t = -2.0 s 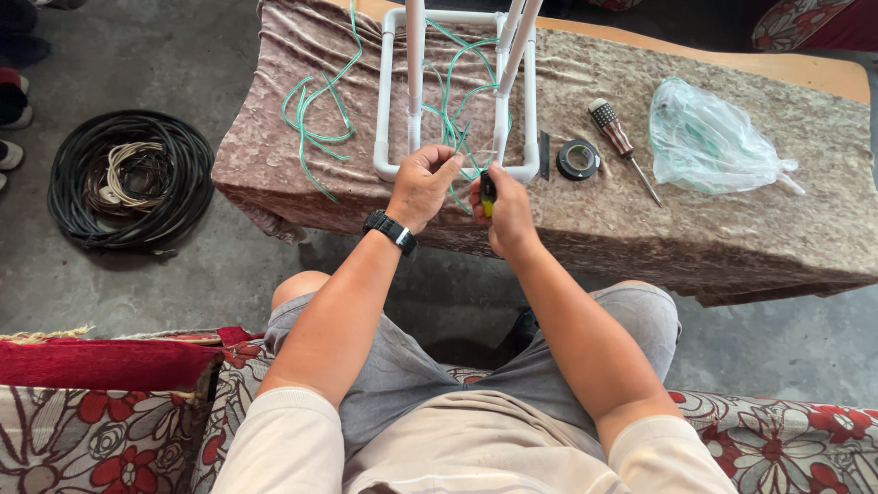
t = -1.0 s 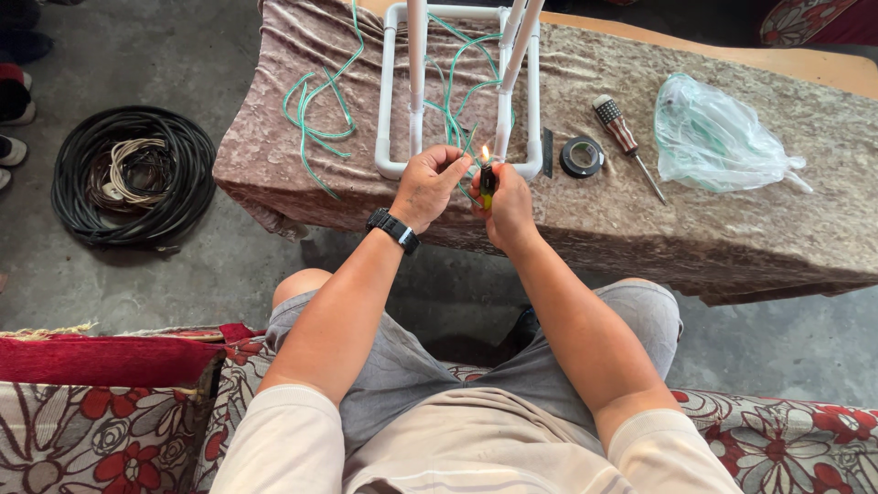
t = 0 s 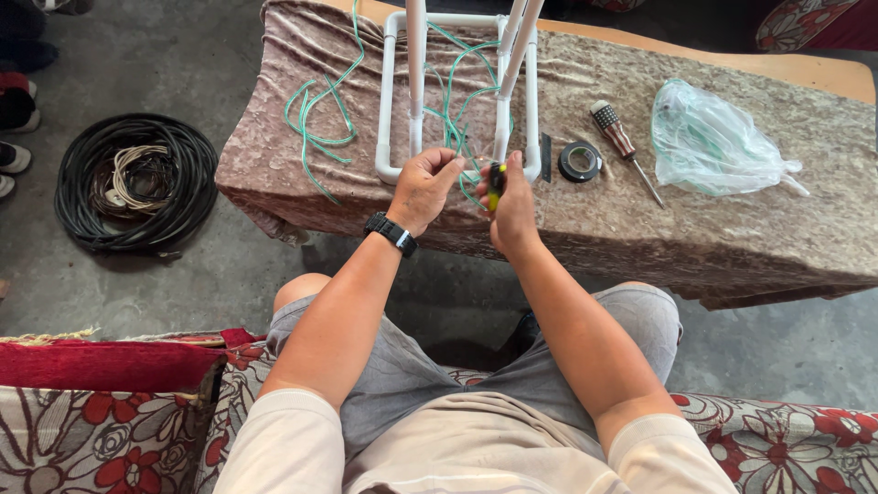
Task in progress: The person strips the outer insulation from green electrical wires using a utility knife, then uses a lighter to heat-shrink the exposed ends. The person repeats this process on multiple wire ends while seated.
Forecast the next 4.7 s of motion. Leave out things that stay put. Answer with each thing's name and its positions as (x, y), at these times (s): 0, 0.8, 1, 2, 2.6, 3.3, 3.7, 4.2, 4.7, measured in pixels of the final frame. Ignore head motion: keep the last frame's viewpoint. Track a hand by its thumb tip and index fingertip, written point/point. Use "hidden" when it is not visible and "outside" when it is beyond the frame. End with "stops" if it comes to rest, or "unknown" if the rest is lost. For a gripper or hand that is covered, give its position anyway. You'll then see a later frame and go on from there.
black and yellow lighter: (495, 187) (517, 168) (508, 169) (521, 198) (510, 183) (500, 188) (506, 185) (512, 181) (499, 185)
left hand: (461, 160)/(464, 164) (423, 138)/(421, 147) (430, 150)/(428, 159) (411, 139)/(412, 146) (464, 170)/(459, 172) (473, 190)/(472, 184) (478, 195)/(479, 176) (473, 186)/(473, 177) (474, 188)/(470, 173)
right hand: (519, 155)/(487, 174) (493, 167)/(498, 167) (477, 176)/(492, 158) (495, 215)/(498, 210) (483, 184)/(486, 184) (480, 190)/(487, 186) (484, 186)/(488, 189) (489, 186)/(492, 188) (478, 188)/(483, 187)

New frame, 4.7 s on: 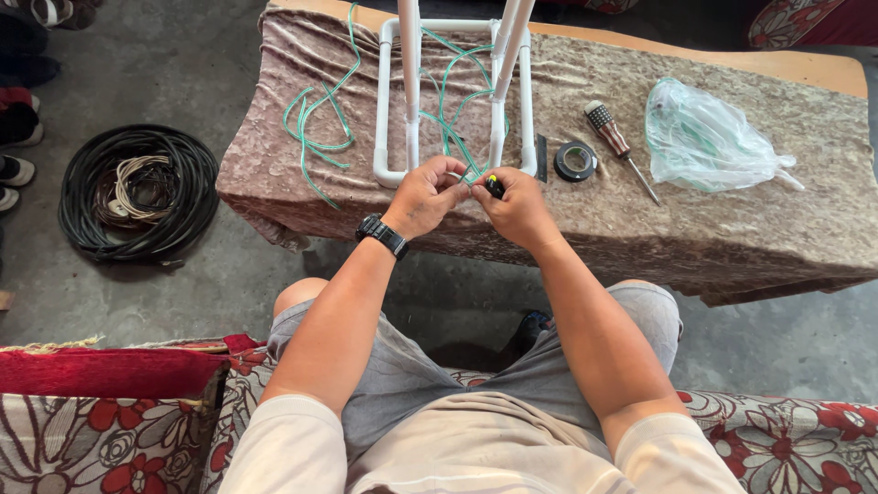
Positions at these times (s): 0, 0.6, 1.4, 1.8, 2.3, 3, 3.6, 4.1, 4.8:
black and yellow lighter: (494, 187) (502, 184) (503, 178) (497, 188) (504, 168) (513, 165) (485, 182) (479, 189) (477, 188)
left hand: (469, 190)/(465, 175) (462, 173)/(463, 173) (467, 182)/(463, 183) (457, 168)/(455, 170) (463, 172)/(459, 173) (462, 173)/(461, 174) (453, 167)/(452, 174) stops
right hand: (473, 190)/(478, 189) (474, 193)/(478, 190) (479, 183)/(482, 188) (475, 203)/(479, 201) (478, 168)/(477, 169) (487, 163)/(488, 165) (490, 155)/(475, 167) (483, 164)/(471, 180) (484, 168)/(468, 182)

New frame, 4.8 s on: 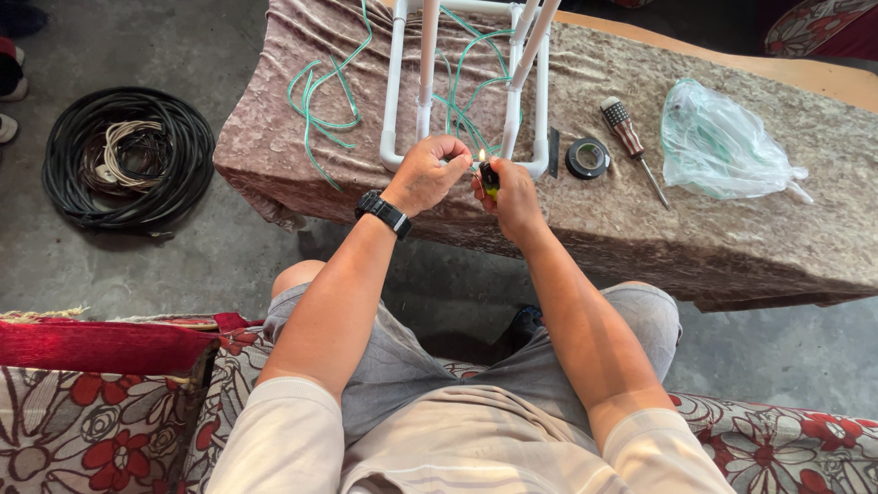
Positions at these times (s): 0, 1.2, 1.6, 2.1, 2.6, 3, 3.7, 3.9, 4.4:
black and yellow lighter: (488, 180) (487, 180) (488, 180) (488, 180) (490, 180) (489, 179) (550, 146) (540, 153) (523, 165)
left hand: (469, 158)/(467, 164) (465, 160)/(461, 161) (464, 161)/(460, 160) (465, 161)/(461, 159) (464, 156)/(461, 163) (467, 156)/(466, 163) (466, 162)/(462, 165) (468, 167)/(463, 167) (454, 159)/(451, 157)
right hand: (497, 159)/(480, 173) (495, 159)/(478, 181) (496, 159)/(478, 180) (495, 159)/(477, 182) (495, 158)/(479, 177) (496, 158)/(478, 171) (528, 135)/(525, 145) (509, 147)/(509, 157) (499, 174)/(507, 183)

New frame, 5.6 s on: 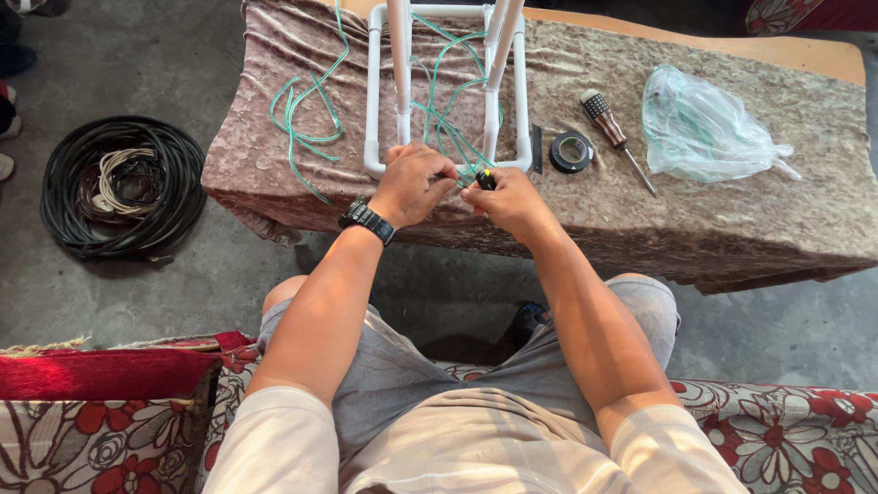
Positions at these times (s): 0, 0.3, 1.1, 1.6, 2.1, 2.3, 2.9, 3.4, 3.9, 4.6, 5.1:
black and yellow lighter: (486, 180) (493, 183) (498, 183) (476, 181) (474, 182) (474, 183) (505, 160) (494, 168) (564, 145) (494, 180) (493, 175)
left hand: (452, 185)/(450, 178) (458, 188)/(456, 181) (449, 165)/(448, 167) (448, 162)/(451, 167) (451, 164)/(450, 171) (451, 166)/(450, 171) (447, 179)/(444, 178) (445, 182)/(444, 179) (421, 159)/(419, 158) (437, 196)/(438, 194) (427, 165)/(426, 157)
right hand: (465, 194)/(473, 200) (474, 198)/(484, 206) (504, 157)/(484, 180) (481, 164)/(467, 183) (481, 165)/(463, 180) (482, 165)/(464, 183) (479, 163)/(481, 168) (471, 173)/(475, 180) (536, 144)/(537, 159) (472, 186)/(478, 185) (479, 178)/(488, 167)

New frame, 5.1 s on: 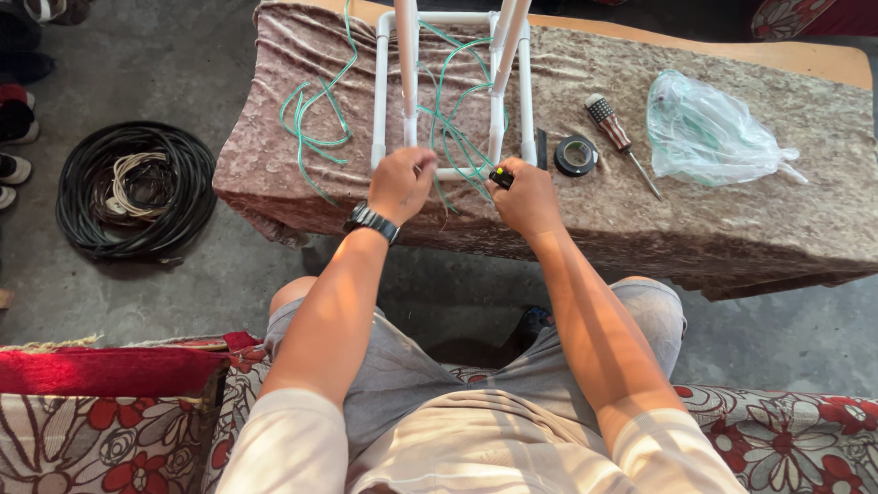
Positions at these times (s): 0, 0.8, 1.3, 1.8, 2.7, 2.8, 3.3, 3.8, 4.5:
black and yellow lighter: (501, 177) (527, 163) (534, 170) (501, 176) (510, 168) (512, 170) (544, 162) (561, 182) hidden
left hand: (435, 166)/(434, 159) (464, 169)/(463, 152) (461, 180)/(455, 169) (450, 161)/(446, 154) (462, 164)/(457, 151) (459, 171)/(445, 158) (466, 173)/(462, 180) (485, 193)/(477, 177) (475, 181)/(456, 140)
right hand: (486, 180)/(496, 168) (497, 172)/(503, 175) (523, 175)/(535, 167) (480, 183)/(503, 172) (500, 174)/(512, 166) (507, 178)/(518, 168) (548, 167)/(546, 150) (618, 149)/(625, 142) (547, 161)/(546, 158)

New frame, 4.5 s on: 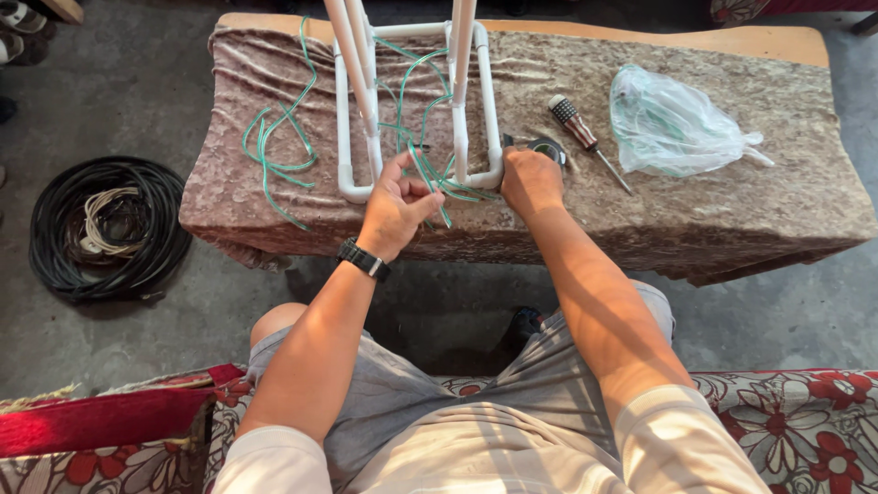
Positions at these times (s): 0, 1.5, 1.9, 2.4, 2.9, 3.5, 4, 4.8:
dark utility knife blade: (508, 141) (508, 141) (508, 141) (508, 141) (508, 141) (505, 146) (520, 121) (452, 222)
left hand: (439, 197)/(417, 156) (433, 203)/(417, 168) (437, 201)/(427, 191) (437, 199)/(428, 194) (435, 199)/(427, 195) (437, 200)/(429, 196) (430, 195)/(430, 180) (441, 203)/(416, 163)
right hand: (512, 168)/(512, 164) (514, 175)/(515, 135) (509, 173)/(517, 131) (507, 174)/(519, 132) (513, 175)/(518, 135) (514, 161)/(521, 146) (523, 145)/(522, 134) (453, 235)/(460, 230)

